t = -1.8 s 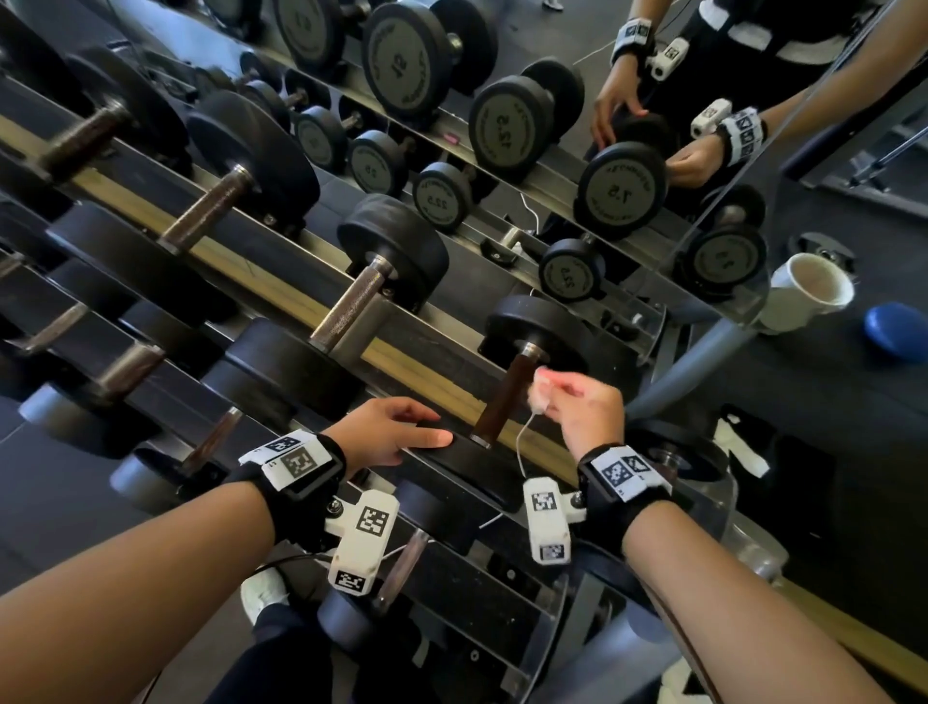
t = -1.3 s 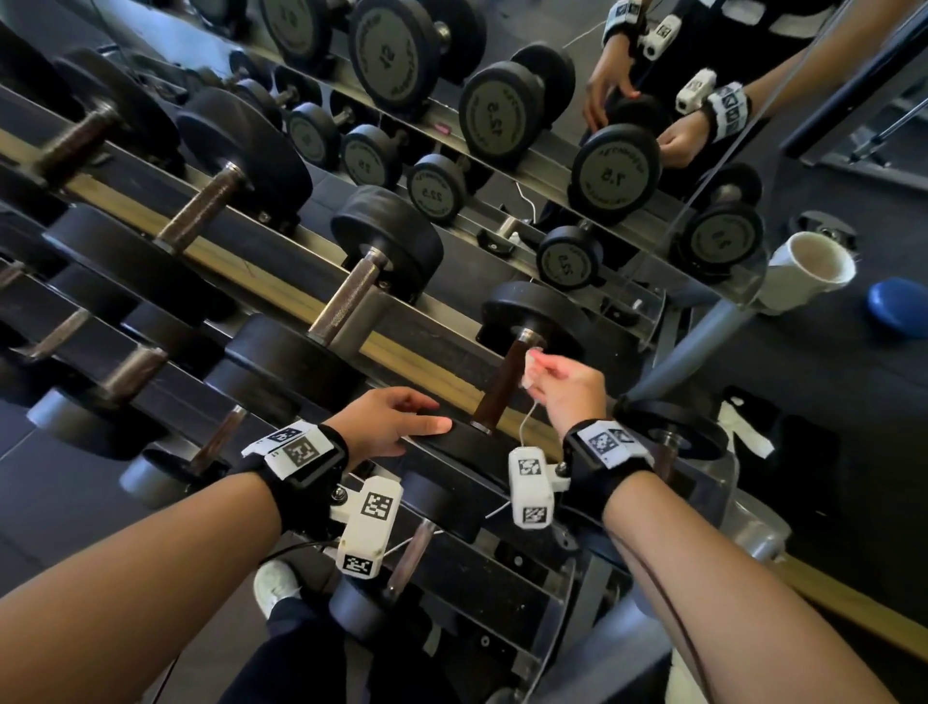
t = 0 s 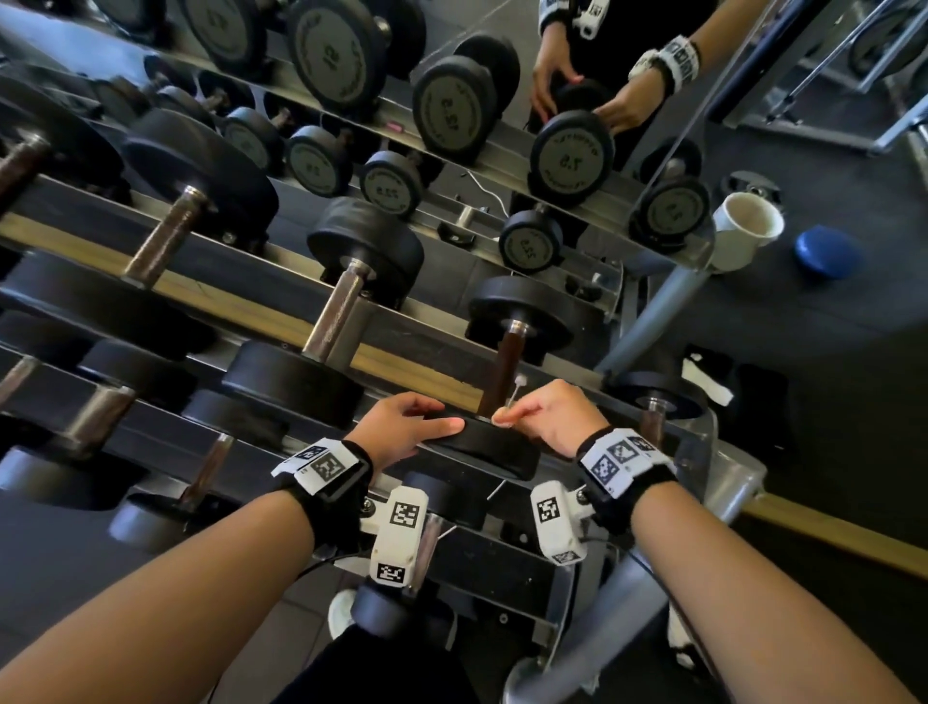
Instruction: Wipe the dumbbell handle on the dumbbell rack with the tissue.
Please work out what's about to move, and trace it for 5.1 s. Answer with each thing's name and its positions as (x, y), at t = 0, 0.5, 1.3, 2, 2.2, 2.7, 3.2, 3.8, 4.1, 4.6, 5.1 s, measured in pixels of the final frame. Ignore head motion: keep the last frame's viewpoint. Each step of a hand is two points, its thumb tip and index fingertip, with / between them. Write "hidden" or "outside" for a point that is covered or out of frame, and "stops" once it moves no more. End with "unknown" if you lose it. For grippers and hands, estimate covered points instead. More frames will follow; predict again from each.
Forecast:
white tissue with orange stains: (502, 417) (504, 412) (505, 415) (705, 454) (691, 453) (671, 441) (687, 439) (684, 423) (655, 465) (653, 428) (653, 418)
left hand: (461, 425)/(447, 409) (465, 426)/(446, 412) (464, 425)/(442, 400) (640, 488)/(626, 462) (649, 508)/(617, 479) (634, 514)/(609, 499) (631, 509)/(608, 496) stops
right hand: (498, 421)/(496, 421) (501, 403)/(499, 403) (502, 420)/(497, 417) (714, 455)/(716, 450) (697, 454)/(706, 452) (672, 435)/(663, 424) (688, 437)/(678, 425) (689, 428)/(675, 421) (658, 479)/(643, 474) (665, 447)/(645, 434) (673, 450)/(641, 432)

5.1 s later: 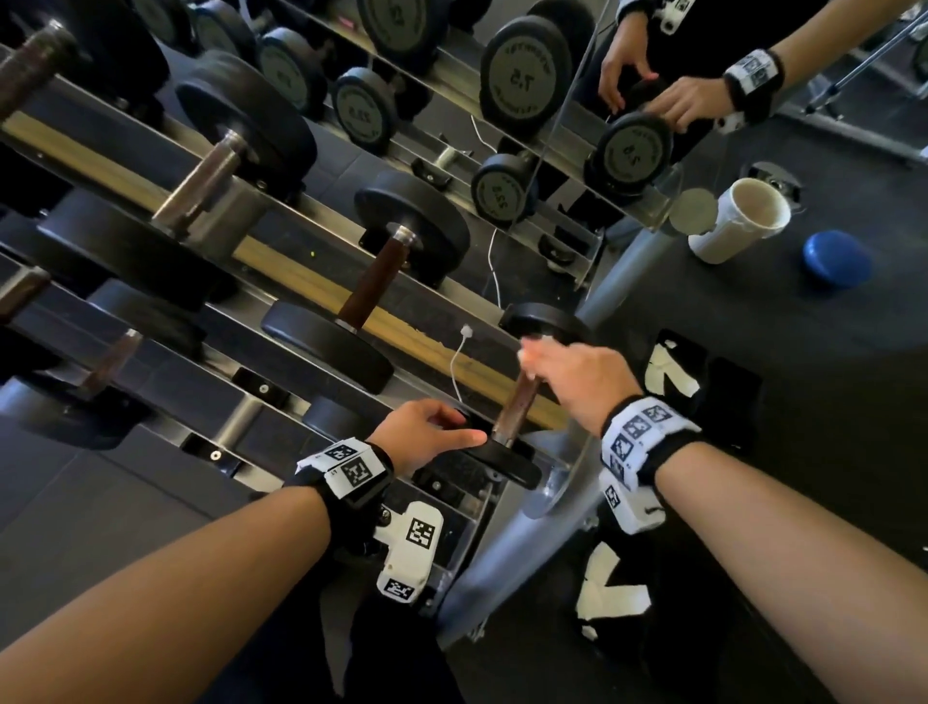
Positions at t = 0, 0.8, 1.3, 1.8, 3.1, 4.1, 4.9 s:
white tissue with orange stains: (534, 353) (503, 397) (525, 362) (532, 362) (563, 382) (561, 381) (531, 426)
right hand: (547, 388)/(520, 366) (529, 420)/(498, 405) (538, 377)/(509, 370) (538, 371)/(519, 365) (569, 376)/(562, 367) (556, 376)/(560, 373) (525, 424)/(527, 428)

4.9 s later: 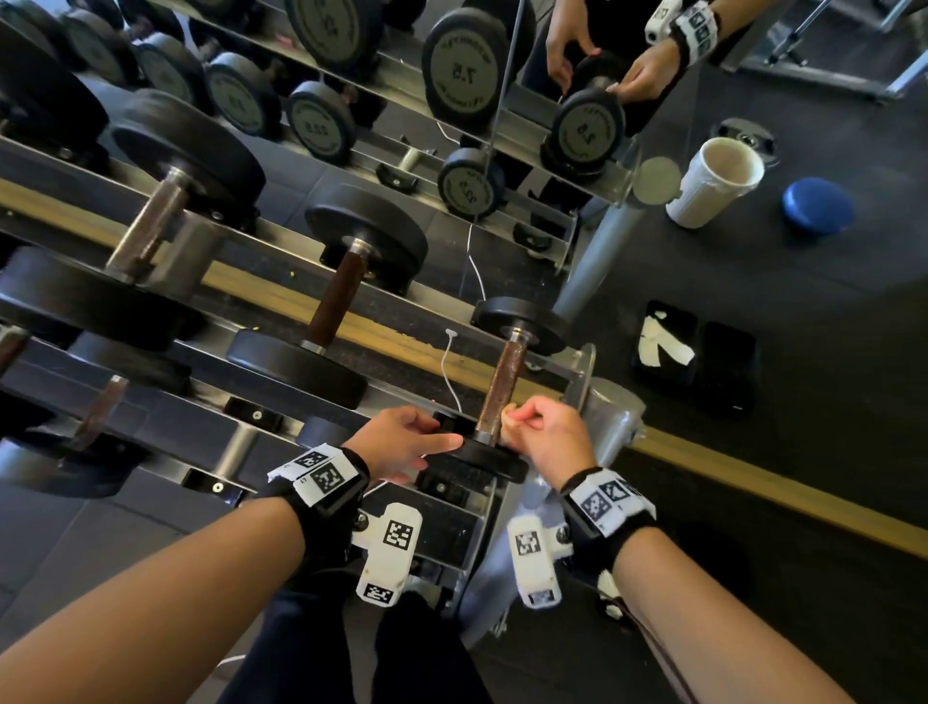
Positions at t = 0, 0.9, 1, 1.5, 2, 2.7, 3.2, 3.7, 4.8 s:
white tissue with orange stains: (510, 421) (526, 393) (517, 423) (520, 410) (525, 390) (475, 362) (412, 262) (419, 303) (439, 363)
left hand: (458, 439)/(445, 429) (458, 441)/(443, 432) (459, 441)/(444, 432) (461, 441)/(443, 434) (460, 440)/(444, 433) (468, 361)/(469, 342) (354, 252)/(353, 254) (437, 310)/(427, 291) (433, 326)/(453, 301)
right hand: (505, 420)/(507, 423) (521, 387)/(524, 389) (511, 415)/(516, 416) (517, 408)/(522, 406) (525, 390)/(519, 371) (480, 344)/(488, 352) (451, 299)/(448, 314) (463, 273)/(459, 298) (420, 372)/(452, 332)

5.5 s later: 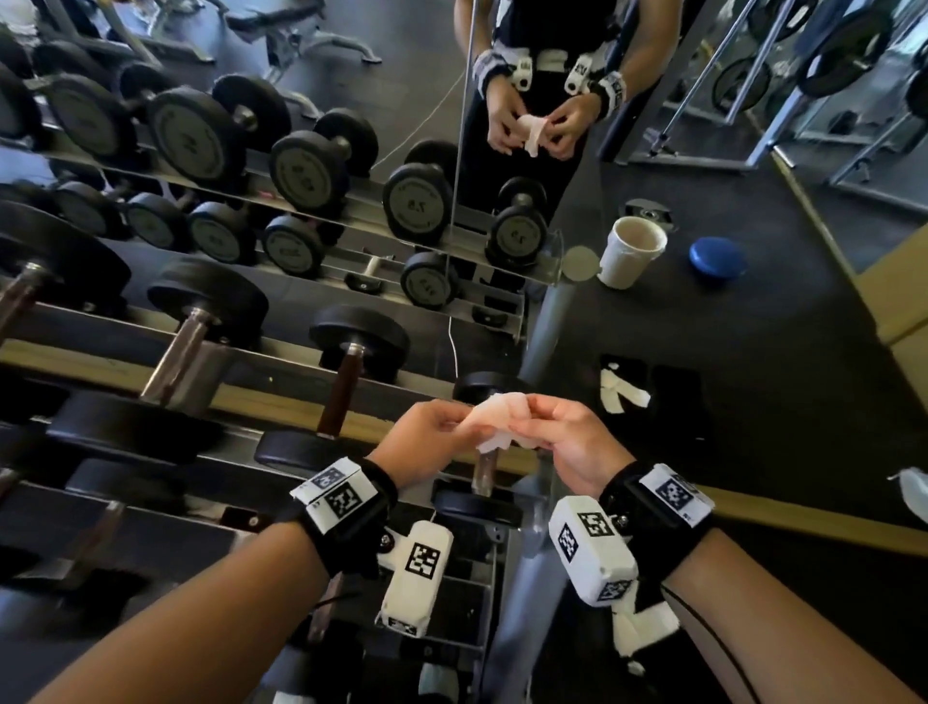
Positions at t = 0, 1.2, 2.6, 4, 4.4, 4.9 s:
white tissue with orange stains: (497, 418) (475, 454) (474, 468) (499, 466) (499, 442) (495, 486)
left hand: (490, 433)/(493, 430) (463, 497)/(457, 487) (465, 497)/(450, 480) (462, 497)/(448, 481) (462, 497)/(451, 479) (405, 535)/(395, 495)
right hand: (504, 425)/(497, 409) (498, 467)/(468, 468) (480, 448)/(476, 469) (501, 470)/(485, 462) (497, 449)/(483, 438) (504, 478)/(485, 485)

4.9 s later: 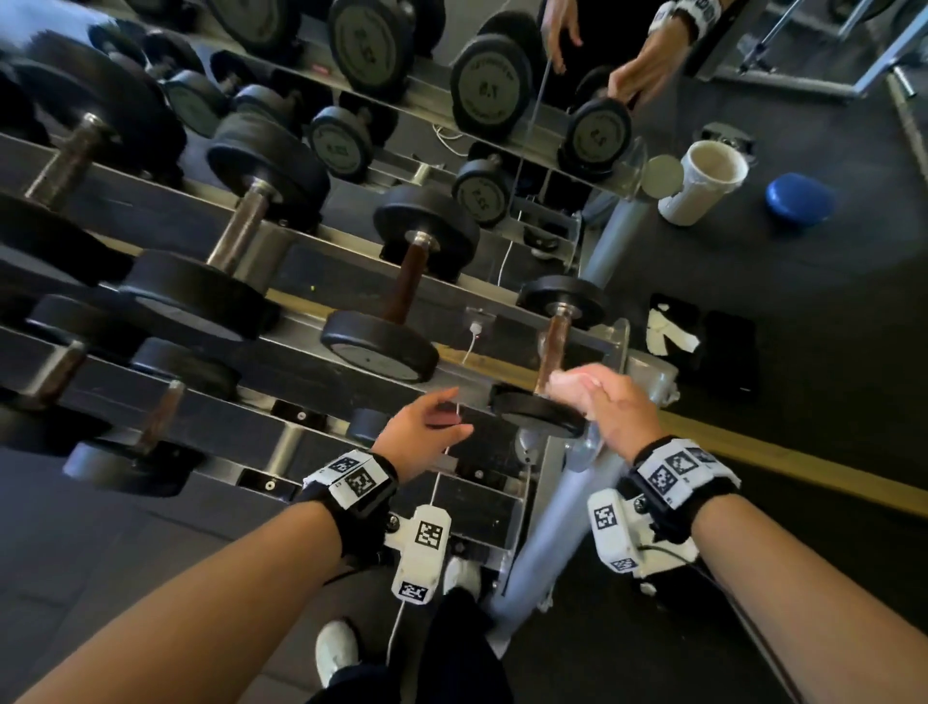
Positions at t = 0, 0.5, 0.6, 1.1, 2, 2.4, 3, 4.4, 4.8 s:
white tissue with orange stains: (570, 389) (407, 470) (407, 485) (364, 465) (368, 473) (369, 469) (355, 503) (360, 479) (367, 475)
left hand: (473, 427)/(462, 391) (330, 486)/(331, 474) (324, 507)/(324, 494) (344, 526)/(331, 511) (339, 531)/(330, 503) stops
right hand: (580, 382)/(559, 386) (429, 451)/(415, 455) (423, 464)/(413, 468) (379, 465)/(359, 463) (388, 481)/(356, 477) (379, 485)/(359, 478) (364, 507)/(353, 507) (392, 485)/(363, 478) (400, 487)/(371, 477)

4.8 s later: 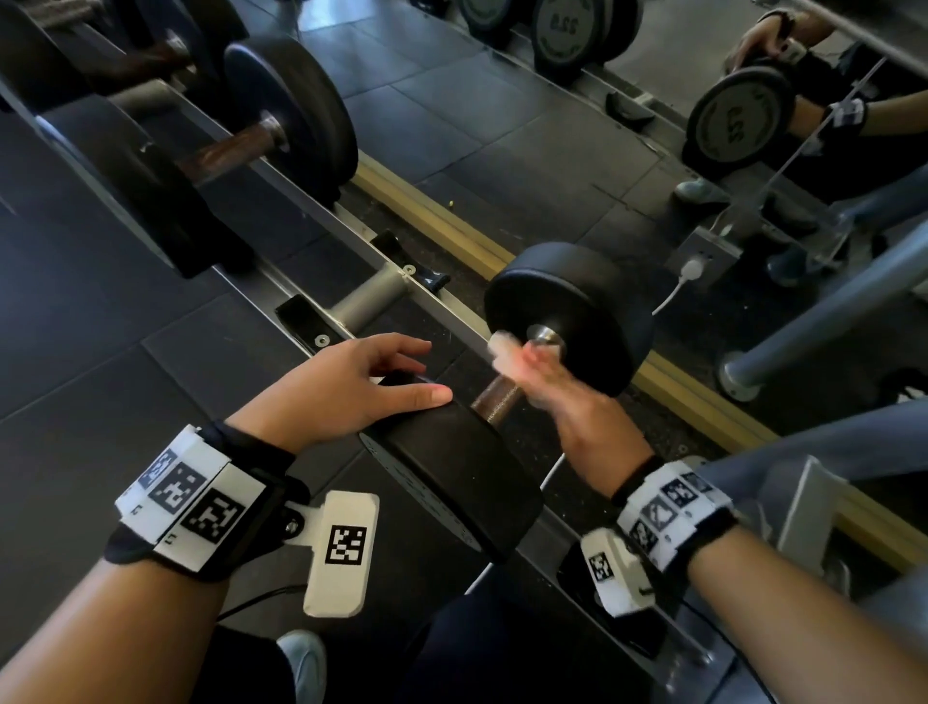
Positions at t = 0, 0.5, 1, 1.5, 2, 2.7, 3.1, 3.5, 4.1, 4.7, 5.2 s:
white tissue with orange stains: (510, 354) (591, 386) (525, 356) (560, 383) (533, 360) (533, 409) (537, 400) (538, 393) (551, 394) (544, 399) (548, 393)
right hand: (557, 406)/(522, 354) (619, 389)/(604, 358) (540, 403)/(524, 368) (592, 382)/(577, 351) (530, 399)/(522, 385) (520, 397)/(524, 390) (526, 386)/(529, 381) (528, 377)/(528, 371) (553, 380)/(551, 372) (552, 388)/(550, 364) (557, 399)/(549, 367)

